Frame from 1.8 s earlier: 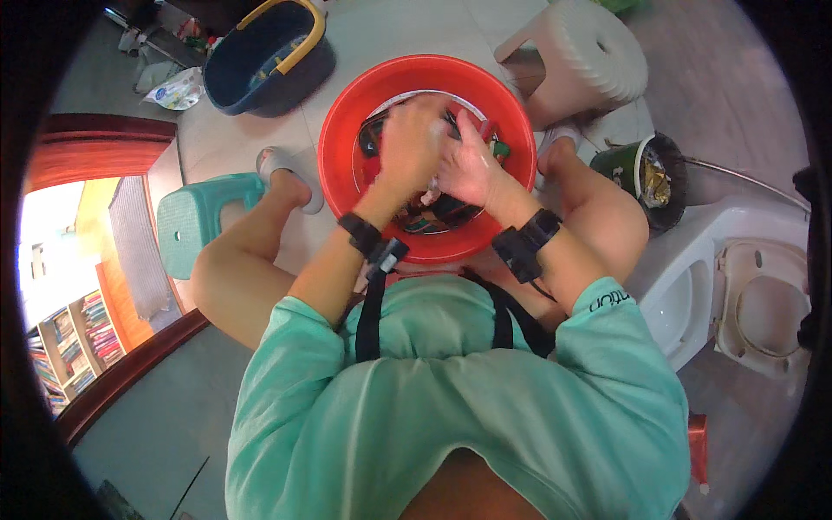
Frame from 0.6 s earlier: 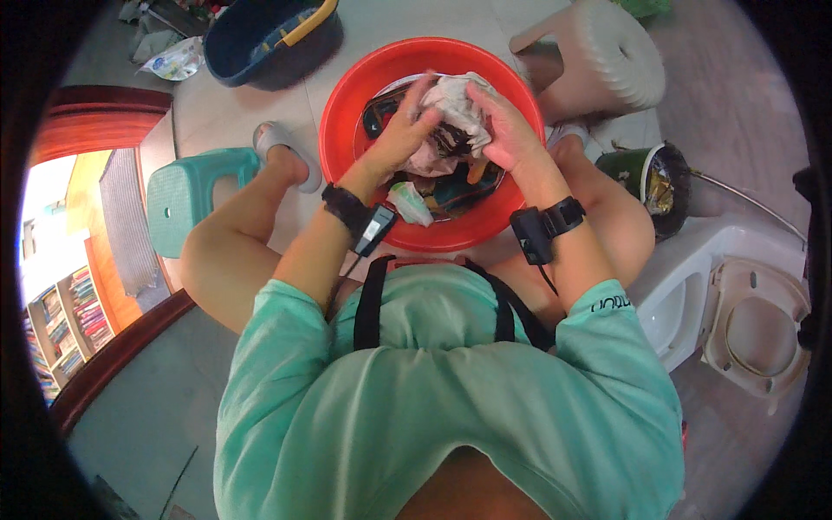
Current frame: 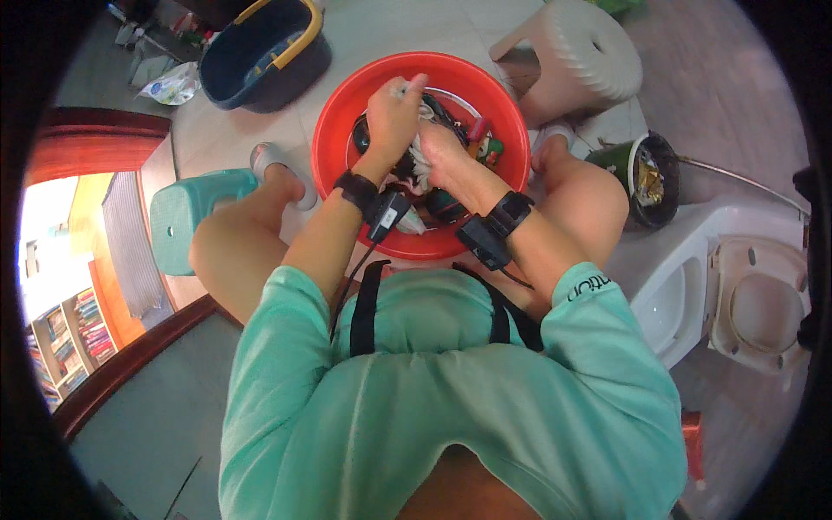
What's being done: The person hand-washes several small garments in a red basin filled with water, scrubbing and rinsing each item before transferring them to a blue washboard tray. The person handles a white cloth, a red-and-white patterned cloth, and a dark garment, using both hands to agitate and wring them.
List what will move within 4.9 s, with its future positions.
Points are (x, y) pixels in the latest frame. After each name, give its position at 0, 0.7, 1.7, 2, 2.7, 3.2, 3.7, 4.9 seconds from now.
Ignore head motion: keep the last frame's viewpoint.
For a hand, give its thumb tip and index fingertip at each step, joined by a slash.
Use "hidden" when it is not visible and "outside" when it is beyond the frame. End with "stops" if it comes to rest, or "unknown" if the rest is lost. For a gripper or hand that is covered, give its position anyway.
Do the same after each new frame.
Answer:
white cloth with black print: (419, 153) (427, 147) (405, 144) (428, 154) (411, 153) (437, 160) (398, 162) (406, 119)
left hand: (427, 77)/(419, 99) (415, 81)/(424, 109) (383, 67)/(394, 101) (431, 100)/(442, 109) (406, 83)/(419, 109) (428, 97)/(436, 125) (423, 73)/(413, 93) (392, 69)/(388, 70)
right hand: (408, 118)/(394, 127) (420, 107)/(403, 111) (403, 122)/(392, 124) (408, 119)/(392, 118) (411, 107)/(392, 107) (411, 106)/(397, 108) (395, 101)/(379, 106) (425, 73)/(403, 91)

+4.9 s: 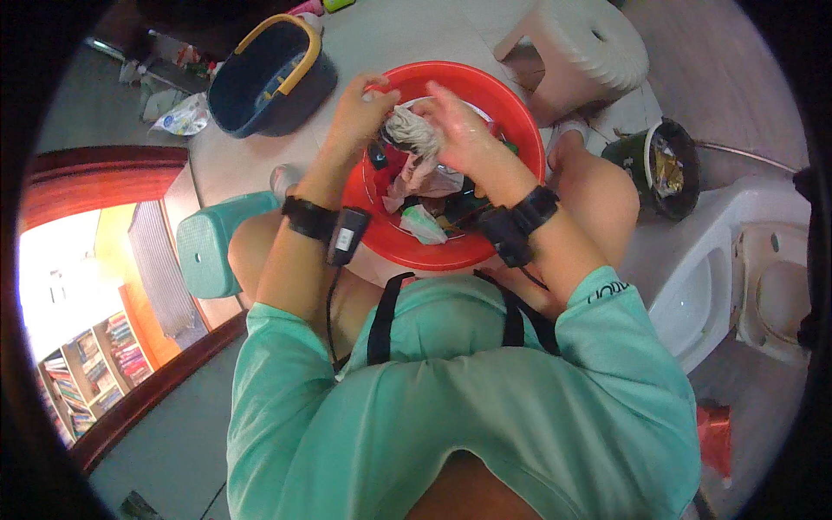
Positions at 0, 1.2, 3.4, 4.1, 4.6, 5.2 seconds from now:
white cloth with black print: (412, 135) (418, 139) (398, 137) (447, 134) (449, 141) (449, 157)
green soap in white mesh bag: (421, 225) (421, 225) (421, 225) (430, 217) (402, 146) (434, 146)
left hand: (392, 88)/(389, 88) (350, 153)/(359, 156) (357, 111)/(401, 91) (438, 223)/(415, 202) (420, 154)/(403, 133) (442, 157)/(437, 136)
right hand: (425, 87)/(406, 108) (481, 103)/(471, 100) (417, 178)/(407, 186) (468, 104)/(444, 105) (468, 111)/(444, 115) (461, 132)/(430, 143)

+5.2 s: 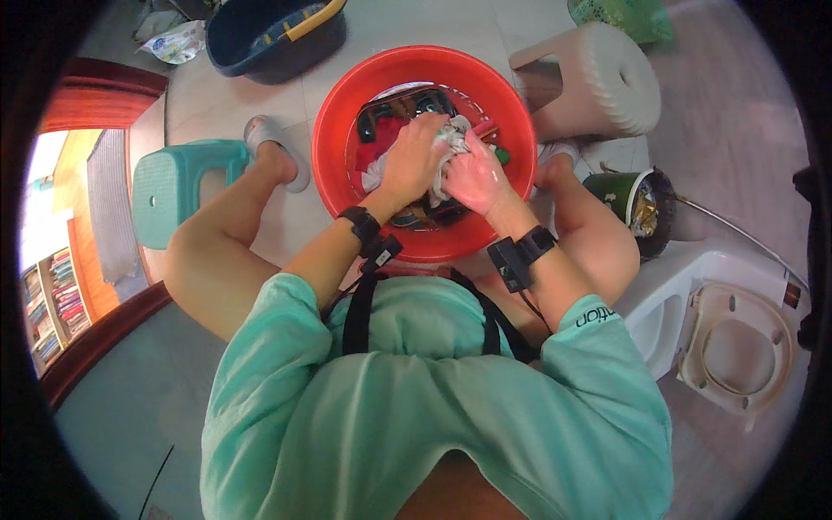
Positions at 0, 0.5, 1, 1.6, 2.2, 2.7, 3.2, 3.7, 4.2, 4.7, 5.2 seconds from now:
white cloth with black print: (450, 149) (449, 162) (432, 133) (452, 122) (436, 116) (455, 113) (441, 138) (433, 126) (397, 111) (427, 90) (450, 95)
green soap in white mesh bag: (443, 135) (404, 209) (397, 207) stops
left hand: (441, 148)/(442, 125) (405, 220)/(403, 189) (411, 125)/(409, 121) (450, 104)/(433, 107) (412, 93)/(413, 106) (443, 119)/(437, 127) (440, 107)/(431, 115) (380, 61)/(378, 78) (353, 52)/(356, 50) (406, 48)/(407, 51) (404, 94)/(397, 44)
right hand: (470, 129)/(434, 131) (465, 145)/(449, 146) (450, 120)/(437, 126) (427, 113)/(414, 115) (411, 125)/(401, 129) (414, 122)/(402, 124) (411, 122)/(397, 128) (460, 96)/(435, 100) (499, 118)/(501, 97) (490, 64)/(471, 72) (493, 77)/(472, 66)

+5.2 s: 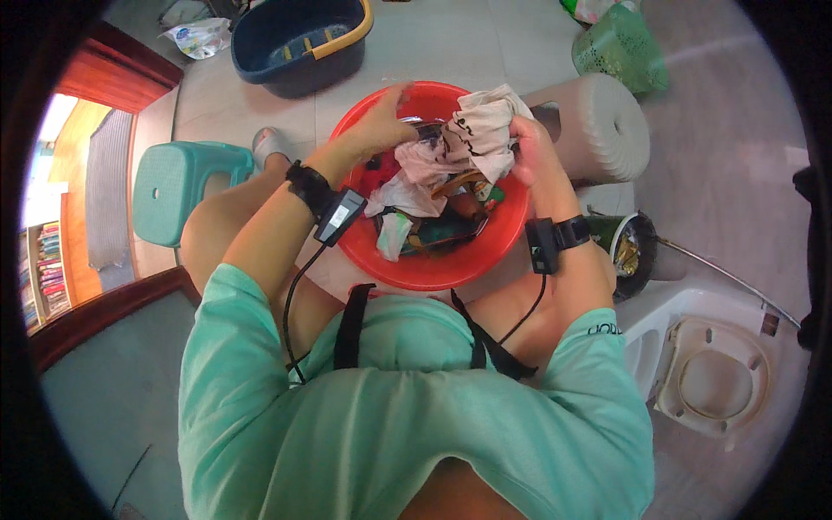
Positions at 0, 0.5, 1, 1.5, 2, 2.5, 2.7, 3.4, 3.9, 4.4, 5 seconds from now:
white cloth with black print: (471, 138) (467, 140) (459, 156) (465, 223) (447, 231) stops
red-and-white garment: (395, 187) (395, 187) (395, 187) (395, 187) (409, 181) (400, 172) (416, 182) (432, 186) (429, 174) (419, 155) (422, 141)
wooden scrub brush: (462, 183) (462, 183) (462, 183) (462, 183) (462, 183) (462, 183) (462, 183) (462, 183) (462, 183) (465, 189) (473, 161)
left hand: (417, 128)/(416, 79) (401, 135)/(411, 137) (446, 131)/(455, 131) (381, 212)/(381, 211) (386, 202)/(386, 203) (430, 206)/(435, 197) (458, 226)/(470, 212) (401, 163)/(406, 163) (413, 151)/(421, 147) (397, 160)/(401, 155) (397, 139)/(406, 138)
right hand: (501, 122)/(484, 109) (537, 121)/(527, 106) (452, 161)/(460, 147) (472, 244)/(481, 235) (437, 215)/(442, 214) (441, 168)/(432, 184) (436, 184)/(434, 190) (450, 204)/(444, 174) (445, 200)/(445, 170) (459, 181)/(480, 181) (463, 174)/(476, 158)

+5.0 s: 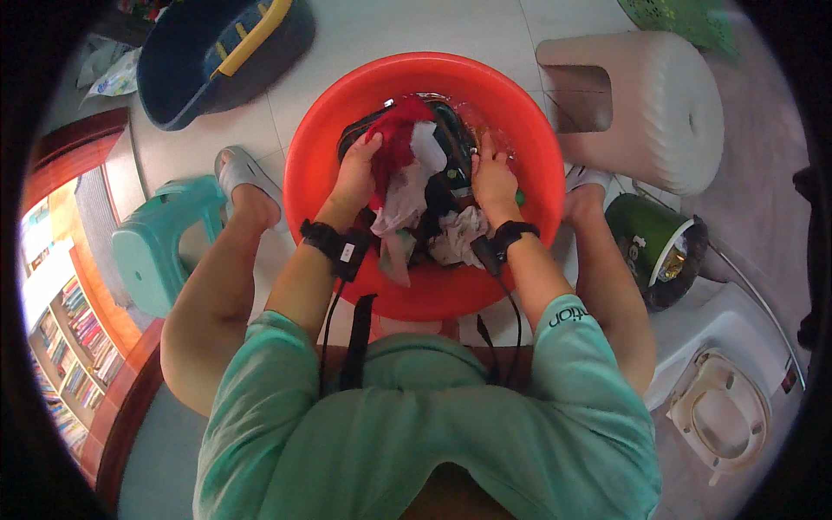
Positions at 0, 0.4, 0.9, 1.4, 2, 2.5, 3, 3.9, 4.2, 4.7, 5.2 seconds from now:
red-and-white garment: (403, 159) (426, 162) (419, 179) (420, 171) (427, 138) (428, 138) (414, 153) (423, 151) (429, 148) (427, 155) (404, 162)
wooden scrub brush: (486, 149) (483, 157) (429, 146) (452, 138) (476, 162) (419, 151) (422, 136) (476, 127) (398, 157) (493, 155) (412, 138)
left hand: (378, 135)/(391, 127) (405, 144)/(421, 136) (406, 166)/(414, 155) (396, 168)/(405, 157) (417, 174)/(438, 150) (391, 178)/(395, 170) (371, 183)/(378, 172) (369, 179)/(366, 166) (369, 174)/(366, 163) (385, 173)/(391, 151) (385, 152)/(393, 154)
right hand: (476, 157)/(492, 133) (475, 166)/(480, 141) (446, 173)/(427, 143) (459, 161)/(451, 131) (474, 172)/(478, 150) (444, 173)/(426, 146) (449, 162)/(430, 137) (477, 148)/(473, 122) (414, 184)/(401, 153) (489, 166)/(499, 142) (422, 167)/(426, 134)

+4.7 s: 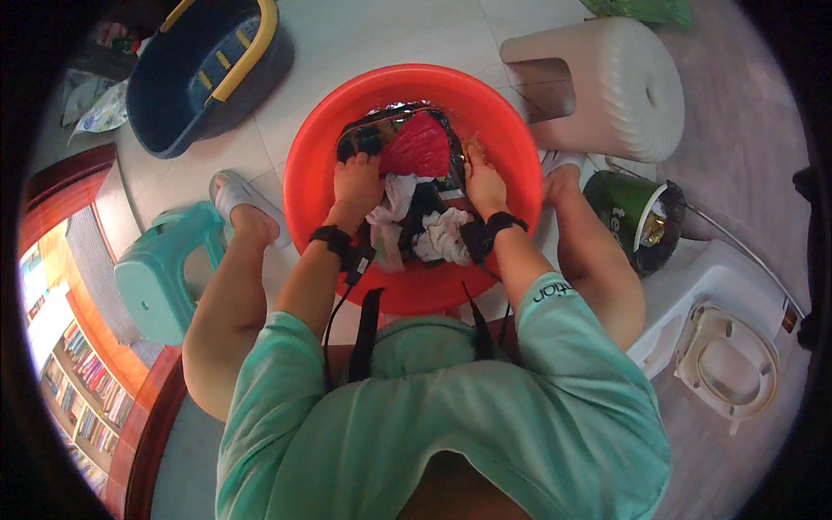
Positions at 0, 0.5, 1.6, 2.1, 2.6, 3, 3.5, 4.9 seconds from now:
red-and-white garment: (412, 159) (392, 168) (430, 160) (427, 172) (443, 173) (394, 170) (428, 198) (413, 197)
green soap in white mesh bag: (386, 244) (386, 244) hidden (399, 230) (414, 158) (442, 172) (399, 175) (394, 243)
wooden scrub brush: (473, 151) (405, 142) hidden hidden (474, 173) stops
left hand: (374, 181)/(377, 160) (371, 161)/(378, 162) (441, 176)/(442, 165) (398, 243)/(385, 214) (428, 187)/(412, 142) (450, 178)/(440, 157) (409, 187)/(394, 150) (390, 183)/(394, 178)
right hand: (469, 163)/(475, 140) (408, 170)/(409, 140) (456, 126)/(433, 133) (469, 143)/(456, 136) (465, 147)/(444, 148) (431, 174)/(421, 165) (427, 216)/(423, 225) (436, 155)/(415, 165)

